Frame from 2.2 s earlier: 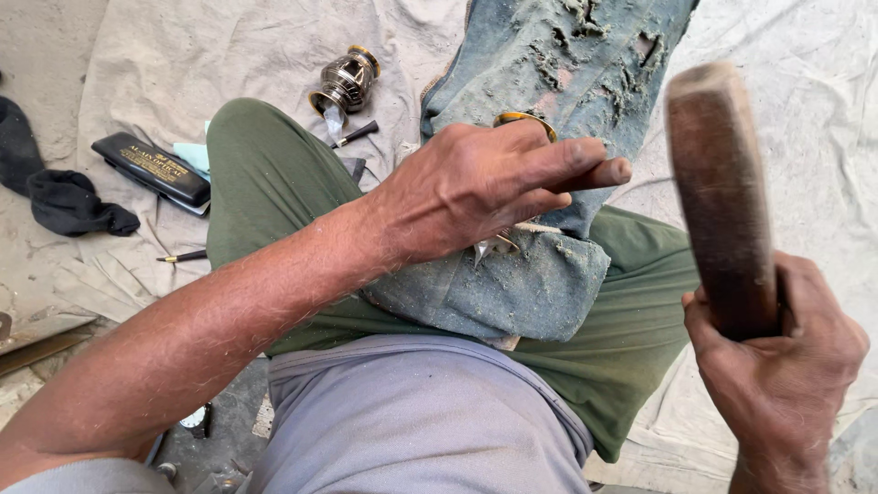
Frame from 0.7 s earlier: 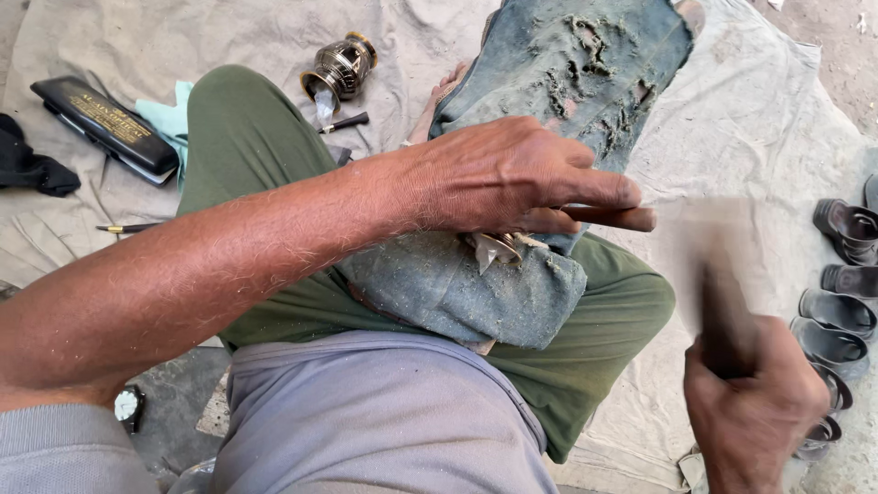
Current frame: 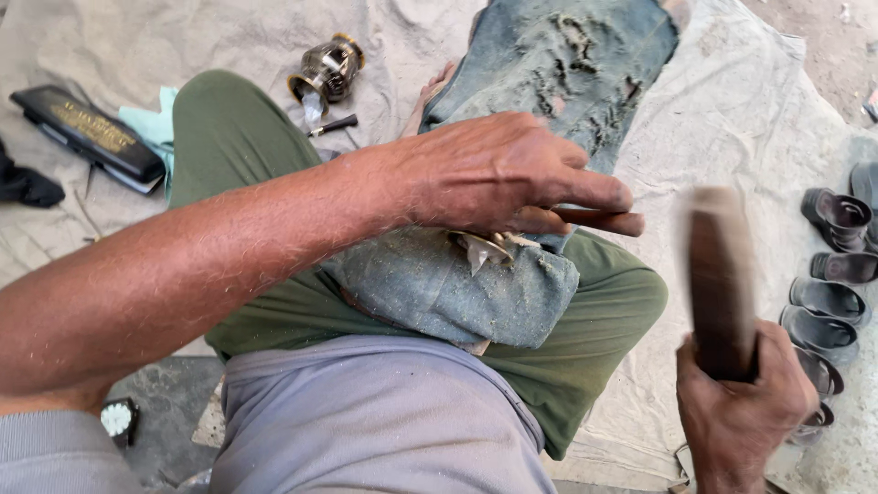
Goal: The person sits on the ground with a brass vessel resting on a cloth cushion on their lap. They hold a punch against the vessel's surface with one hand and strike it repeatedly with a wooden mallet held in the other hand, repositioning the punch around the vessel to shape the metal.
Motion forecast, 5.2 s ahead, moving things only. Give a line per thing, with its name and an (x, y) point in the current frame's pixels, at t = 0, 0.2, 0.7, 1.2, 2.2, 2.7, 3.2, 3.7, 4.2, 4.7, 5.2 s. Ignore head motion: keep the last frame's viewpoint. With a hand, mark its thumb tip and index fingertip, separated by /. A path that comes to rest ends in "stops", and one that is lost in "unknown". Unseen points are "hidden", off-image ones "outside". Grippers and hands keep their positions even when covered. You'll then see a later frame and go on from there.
wooden mallet stick: (722, 291) (692, 291) (774, 233) (709, 232) (862, 307) (817, 274) (749, 266) (873, 242) (877, 160) (815, 158) (695, 228)
metal punch: (598, 220) (597, 223) (574, 187) (581, 193) (595, 201) (599, 204) (596, 207) (543, 146) (543, 169) (548, 179) (551, 185)
left hand: (569, 239)/(627, 204) (570, 237)/(616, 214) (556, 222)/(595, 168) (556, 220)/(597, 164) (570, 229)/(620, 171) (573, 227)/(615, 185) (587, 229)/(620, 188) (555, 200)/(576, 137) (540, 205)/(557, 140) (540, 213)/(565, 162) (543, 213)/(578, 152)
right hand: (686, 341)/(715, 337) (690, 331)/(710, 333) (730, 305)/(765, 291) (753, 286)/(785, 283) (754, 315)/(777, 309) (745, 315)/(770, 306) (747, 320)/(770, 311) (738, 298)/(778, 288) (748, 252)/(784, 223) (748, 268)/(778, 240) (758, 277)/(791, 259)

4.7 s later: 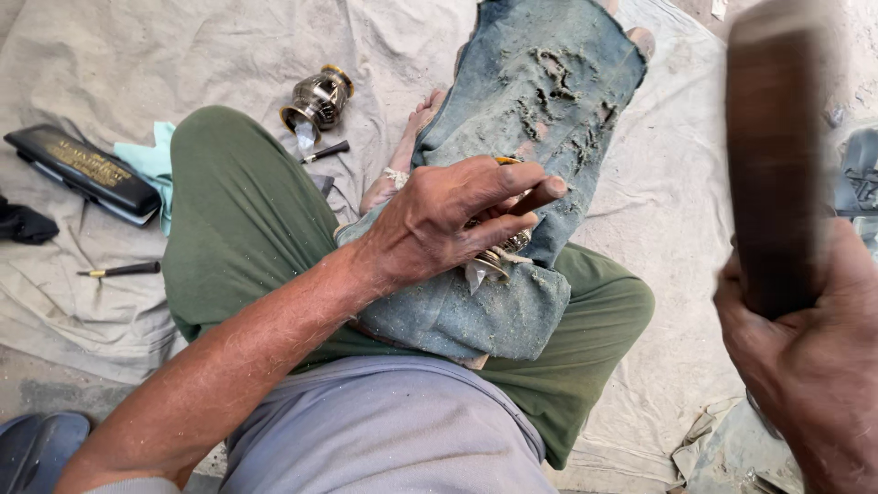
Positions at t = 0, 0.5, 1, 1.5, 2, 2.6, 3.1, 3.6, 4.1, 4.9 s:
wooden mallet stick: (777, 172) (674, 238) (697, 243) (779, 243) (756, 245) (735, 238) (608, 326) (694, 322) (654, 265) (726, 248)
metal punch: (535, 199) (538, 204) (547, 204) (550, 205) (555, 205) (546, 193) (569, 214) (572, 240) (565, 224) (561, 210)
left hand: (529, 231)/(550, 183) (532, 230)/(562, 173) (538, 231)/(568, 186) (540, 231)/(573, 189) (540, 232)/(570, 183) (552, 214)/(566, 174) (548, 243)/(590, 198) (533, 261)/(596, 227) (533, 256)/(578, 212) (540, 244)/(587, 187)
right hand: (725, 274)/(750, 247) (735, 282)/(764, 264) (723, 291)/(748, 262) (731, 301)/(770, 277) (719, 288)/(751, 286) (711, 300)/(734, 290) (537, 358)/(560, 344) (606, 321)/(631, 320) (649, 313)/(676, 306) (681, 298)/(708, 276)

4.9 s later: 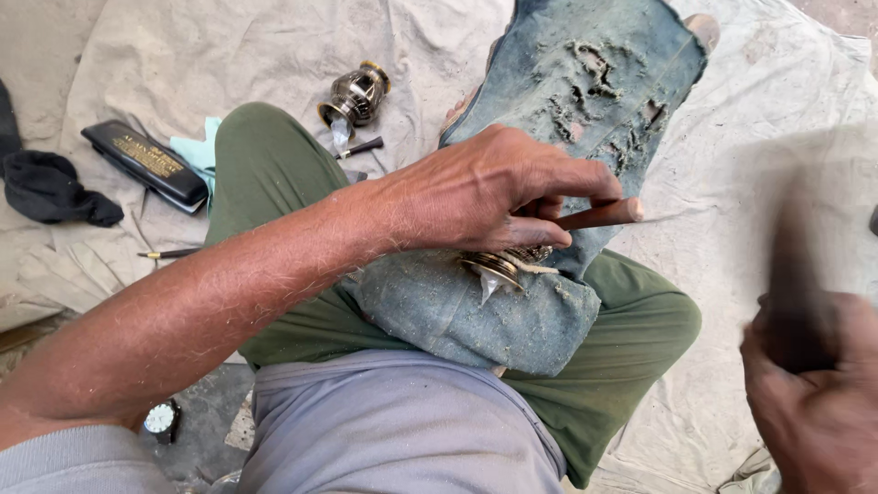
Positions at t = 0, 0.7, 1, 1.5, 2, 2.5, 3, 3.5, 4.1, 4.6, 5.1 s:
wooden mallet stick: (796, 268) (748, 251) (845, 323) (730, 371) (681, 303) (706, 340) (642, 311) (591, 301) (582, 321) (629, 345) (750, 309)
metal punch: (593, 217) (589, 216) (592, 215) (610, 237) (600, 245) (607, 247) (603, 250) (492, 93) (341, 188) (516, 155) (593, 189)
left hand: (568, 252)/(623, 193) (574, 254)/(633, 189) (572, 253)/(626, 202) (584, 261)/(630, 228) (568, 263)/(623, 240) (627, 258)/(619, 237) (576, 244)/(602, 238) (477, 149)/(500, 85) (357, 219)/(346, 193) (511, 202)/(524, 148) (563, 230)/(573, 196)
right hand: (734, 320)/(769, 299) (752, 319)/(778, 299) (730, 338)/(769, 335) (627, 351)/(672, 346) (628, 340)/(657, 327) (600, 353)/(642, 342) (600, 353)/(626, 338) (553, 350)/(572, 330) (553, 341)/(569, 310) (583, 359)/(611, 340) (647, 352)/(679, 323)

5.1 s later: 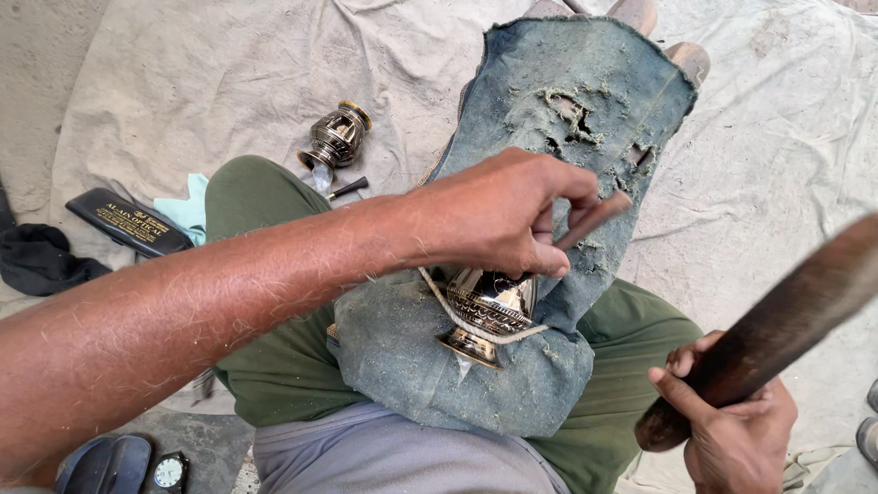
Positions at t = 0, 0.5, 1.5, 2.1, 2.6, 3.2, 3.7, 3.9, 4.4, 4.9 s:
wooden mallet stick: (768, 333) (719, 280) (708, 252) (731, 222) (815, 227) (820, 219) (789, 192) (724, 208) (727, 210) (718, 212)
metal punch: (586, 225) (614, 253) (600, 235) (597, 226) (600, 222) (598, 218) (595, 217) (590, 214) (586, 211) (578, 205)
left hand: (556, 270)/(565, 232) (569, 287)/(603, 248) (569, 270)/(598, 229) (568, 262)/(594, 224) (575, 265)/(600, 216) (579, 265)/(606, 210) (571, 260)/(601, 210) (570, 258)/(592, 207) (564, 256)/(587, 201) (556, 245)/(576, 204)
right hand: (659, 379)/(691, 347) (689, 356)/(701, 312) (687, 333)/(695, 287) (698, 294)/(717, 250) (719, 269)/(751, 217) (727, 270)/(761, 213) (732, 274)/(765, 212) (733, 307)/(738, 264) (741, 300)/(752, 262) (761, 311)/(772, 271)

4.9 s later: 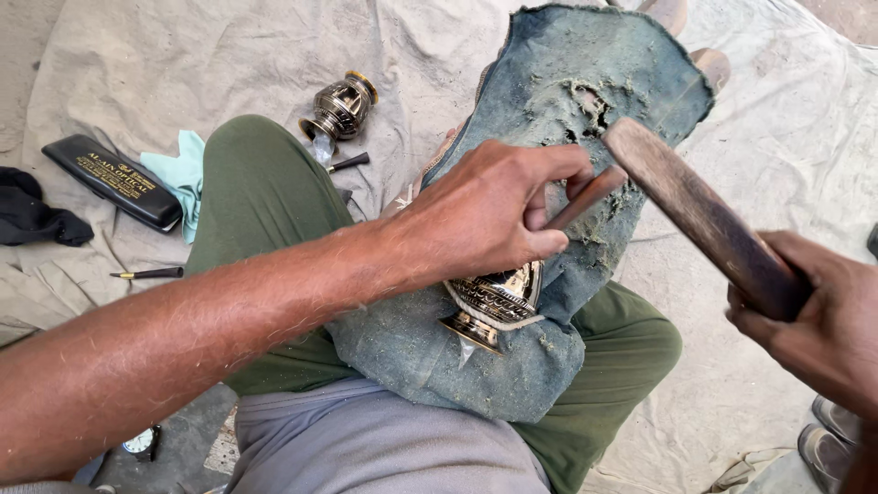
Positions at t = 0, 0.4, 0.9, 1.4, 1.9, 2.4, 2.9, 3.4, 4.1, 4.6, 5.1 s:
wooden mallet stick: (707, 222) (817, 327) (731, 106) (696, 119) (711, 87) (790, 83) (692, 111) (767, 69) (738, 53) (775, 52) (652, 129)
metal punch: (582, 202) (537, 183) (537, 186) (538, 186) (535, 185) (527, 186) stops
left hand: (556, 239)/(579, 200) (534, 232)/(532, 187) (535, 237)/(537, 183) (537, 236)/(534, 183) (539, 235)/(535, 182) (534, 236)/(526, 189) (529, 233)/(511, 194) (529, 232)/(516, 185) (530, 231)/(517, 191) (530, 231)/(510, 195) (532, 233)/(515, 189)
right hand: (736, 320)/(750, 283) (789, 253)/(815, 231) (742, 217)/(759, 141) (744, 225)/(735, 144) (726, 203)/(722, 117) (711, 157)/(738, 117) (722, 164)/(714, 94) (697, 133)/(717, 83) (722, 162)/(704, 84) (720, 143)/(715, 64) (751, 179)/(711, 111)

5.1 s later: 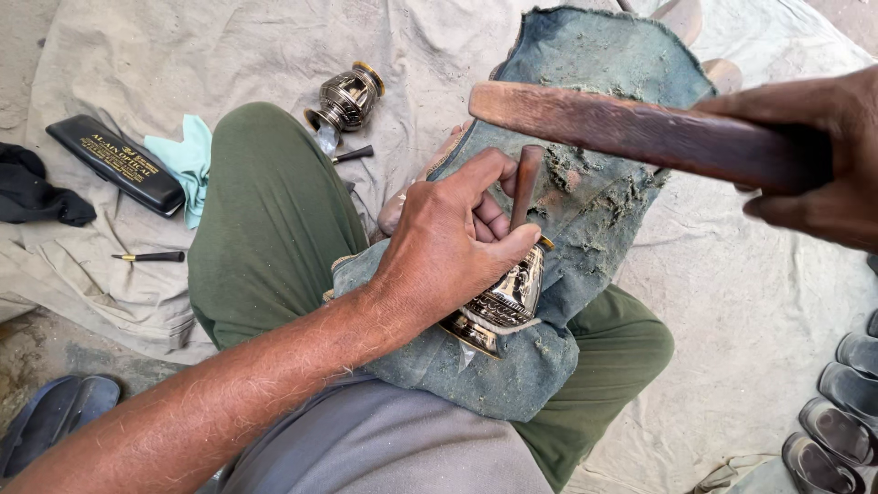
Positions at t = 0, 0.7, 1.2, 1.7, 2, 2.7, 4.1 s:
wooden mallet stick: (658, 134) (648, 111) (830, 290) (747, 274) (778, 267) (695, 314) outside
metal punch: (524, 189) (527, 193) (578, 208) (589, 225) (596, 240) (604, 245) (617, 302)
left hand: (532, 235)/(517, 190) (530, 238)/(515, 205) (562, 256)/(579, 204) (563, 273)/(592, 224) (567, 280)/(596, 235) (565, 272)/(596, 243) (564, 322)/(609, 305)
right hand: (754, 191)/(719, 120) (719, 173)/(711, 111) (741, 234)/(768, 179) (682, 337)/(709, 311) (701, 340)/(725, 332) (654, 369)/(672, 354) (660, 456)/(693, 436)

